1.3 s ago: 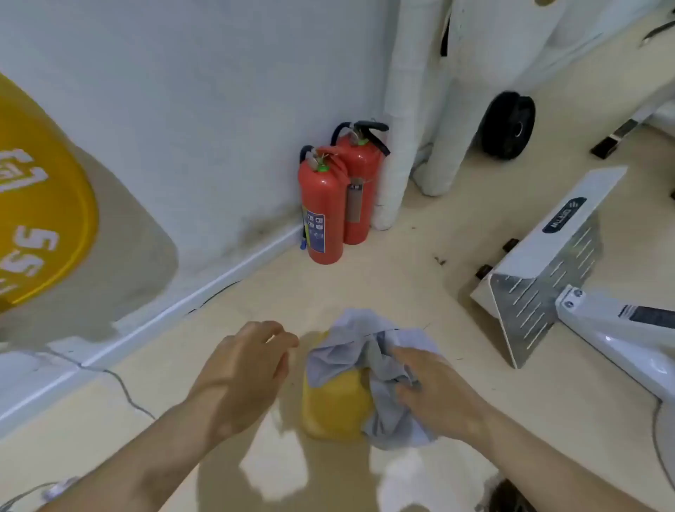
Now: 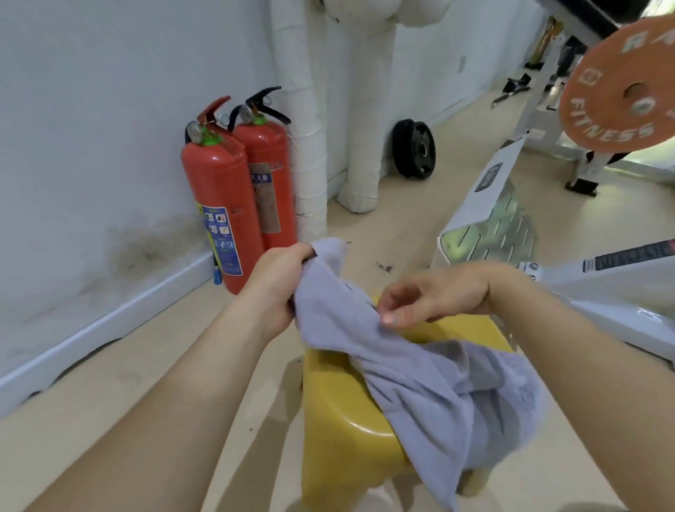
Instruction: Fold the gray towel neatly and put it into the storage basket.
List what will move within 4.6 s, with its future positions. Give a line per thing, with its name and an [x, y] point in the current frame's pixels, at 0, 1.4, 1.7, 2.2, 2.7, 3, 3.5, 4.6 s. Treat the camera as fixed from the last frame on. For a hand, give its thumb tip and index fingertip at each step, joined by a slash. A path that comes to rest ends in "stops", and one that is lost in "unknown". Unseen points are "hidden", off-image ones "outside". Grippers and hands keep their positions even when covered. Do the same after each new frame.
gray towel: [411, 375] [439, 383] [441, 363] [387, 387] [301, 376] [312, 393] [316, 382] [270, 405]
left hand: [329, 256]/[328, 265] [300, 208]/[319, 222] [278, 294]/[274, 301] [319, 363]/[298, 374] [116, 300]/[119, 315] [242, 356]/[233, 358] [296, 470]/[300, 461] [179, 490]/[172, 507]
right hand: [379, 334]/[378, 328] [519, 380]/[484, 367] [525, 293]/[546, 297] [432, 331]/[443, 315] [396, 285]/[398, 281] [396, 311]/[411, 287] [410, 389]/[418, 413] [256, 455]/[243, 415]

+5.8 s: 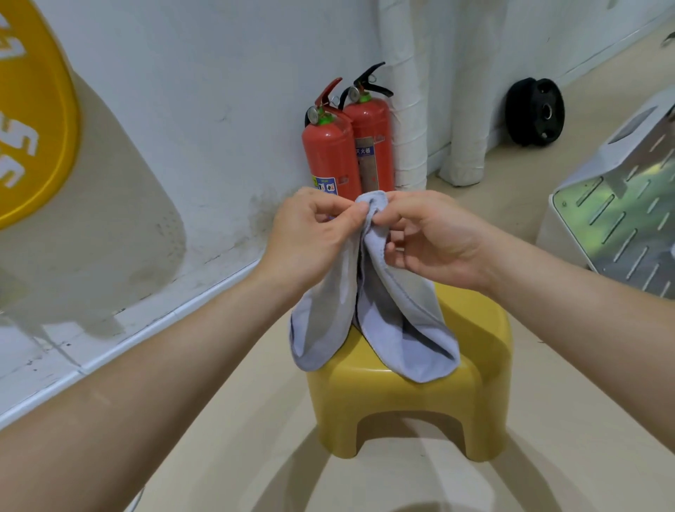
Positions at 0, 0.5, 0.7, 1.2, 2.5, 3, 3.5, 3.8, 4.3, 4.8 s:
gray towel: [371, 296] [378, 301] [382, 293] [380, 298] [396, 229] [391, 208] [397, 319] [395, 331] [401, 333] [399, 327]
left hand: [367, 201]/[378, 214] [388, 218]/[381, 228] [371, 211]/[386, 220] [380, 205]/[380, 191] [301, 187]/[302, 189] [295, 212]/[295, 212] [291, 392]/[300, 388] [287, 413]/[289, 422] [320, 278]/[318, 298] [291, 280]/[314, 267]
right hand: [369, 222]/[352, 205] [377, 242]/[361, 216] [385, 219]/[371, 214] [377, 216]/[366, 205] [496, 161]/[477, 142] [506, 173]/[477, 175] [543, 360]/[535, 351] [500, 350]/[545, 348] [436, 256]/[438, 264] [427, 238]/[408, 224]

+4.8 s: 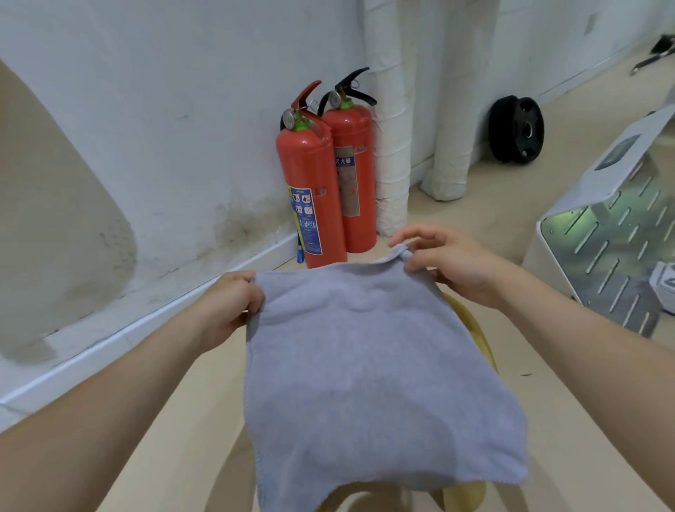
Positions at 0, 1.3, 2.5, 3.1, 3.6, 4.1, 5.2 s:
gray towel: [374, 375] [390, 385] [378, 379] [375, 361] [376, 331] [394, 385] [374, 356]
left hand: [250, 312]/[279, 297] [394, 282]/[387, 279] [285, 300]/[287, 303] [254, 266]/[256, 258] [249, 235]/[250, 226] [257, 404]/[272, 387] [261, 315]/[263, 324]
right hand: [409, 271]/[388, 254] [403, 243]/[381, 252] [413, 268]/[421, 256] [433, 237]/[433, 225] [489, 229]/[484, 217] [546, 383]/[539, 382] [463, 293]/[471, 285]

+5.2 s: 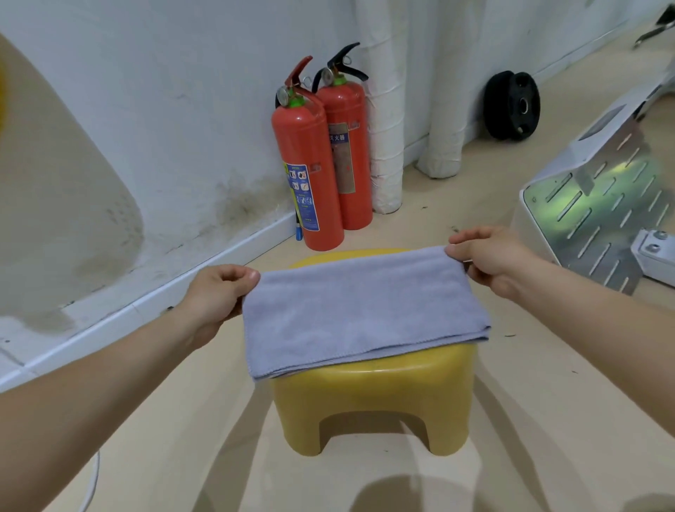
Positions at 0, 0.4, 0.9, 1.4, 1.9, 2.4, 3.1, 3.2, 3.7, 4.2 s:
gray towel: [364, 309] [360, 311] [363, 302] [372, 304] [371, 315] [367, 307] [380, 308] [383, 310] [370, 316] [319, 332]
left hand: [260, 276]/[263, 283] [268, 309]/[251, 262] [395, 364]/[381, 320] [328, 342]/[353, 341] [354, 324]/[362, 305] [359, 357]/[380, 318] [341, 350]/[372, 321] [342, 357]/[370, 332] [360, 339]/[372, 301] [283, 275]/[291, 269]
right hand: [445, 253]/[452, 244] [441, 282]/[437, 232] [462, 289]/[430, 242] [464, 299]/[437, 270] [435, 282]/[444, 259] [443, 278]/[458, 274] [470, 295]/[489, 283] [476, 296]/[494, 287] [421, 262]/[417, 237] [282, 276]/[280, 263]

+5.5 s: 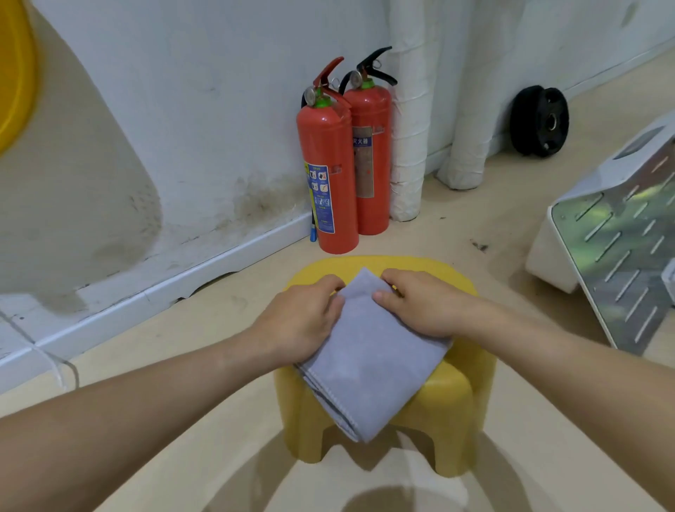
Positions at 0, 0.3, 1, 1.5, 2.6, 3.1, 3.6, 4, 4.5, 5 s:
gray towel: [367, 357] [362, 366] [383, 221] [380, 312] [371, 296] [375, 306] [377, 312] [378, 316] [381, 318] [467, 336]
left hand: [346, 292]/[344, 283] [352, 317]/[323, 316] [340, 239]/[348, 221] [379, 337]/[374, 304] [340, 330]/[341, 325] [359, 337]/[349, 331] [357, 289]/[360, 284] [367, 294]/[328, 304] [373, 307]/[356, 293] [444, 241]/[421, 268]
right hand: [371, 290]/[387, 301] [362, 295]/[387, 298] [422, 225]/[402, 209] [430, 316]/[396, 318] [398, 355]/[404, 330] [402, 312]/[404, 314] [388, 298]/[393, 293] [377, 293]/[374, 288] [351, 327]/[369, 305] [424, 303]/[466, 307]

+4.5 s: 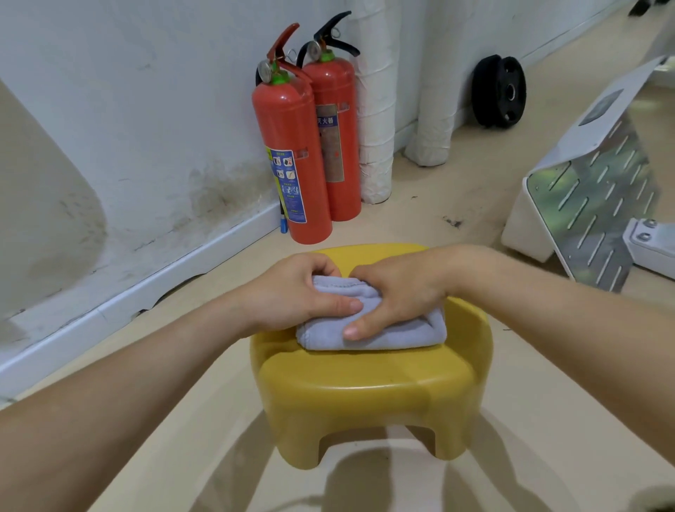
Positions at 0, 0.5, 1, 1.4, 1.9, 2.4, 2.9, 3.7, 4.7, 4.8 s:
gray towel: [371, 317] [479, 335] outside outside outside outside outside outside outside outside
left hand: [361, 306]/[340, 292] [434, 227]/[411, 259] outside/[658, 352] outside [636, 474]/[616, 458] outside outside/[630, 492] outside/[624, 460] outside outside
right hand: [340, 333]/[355, 303] [422, 301]/[466, 298] outside outside outside outside outside/[666, 510] outside/[659, 491] outside outside

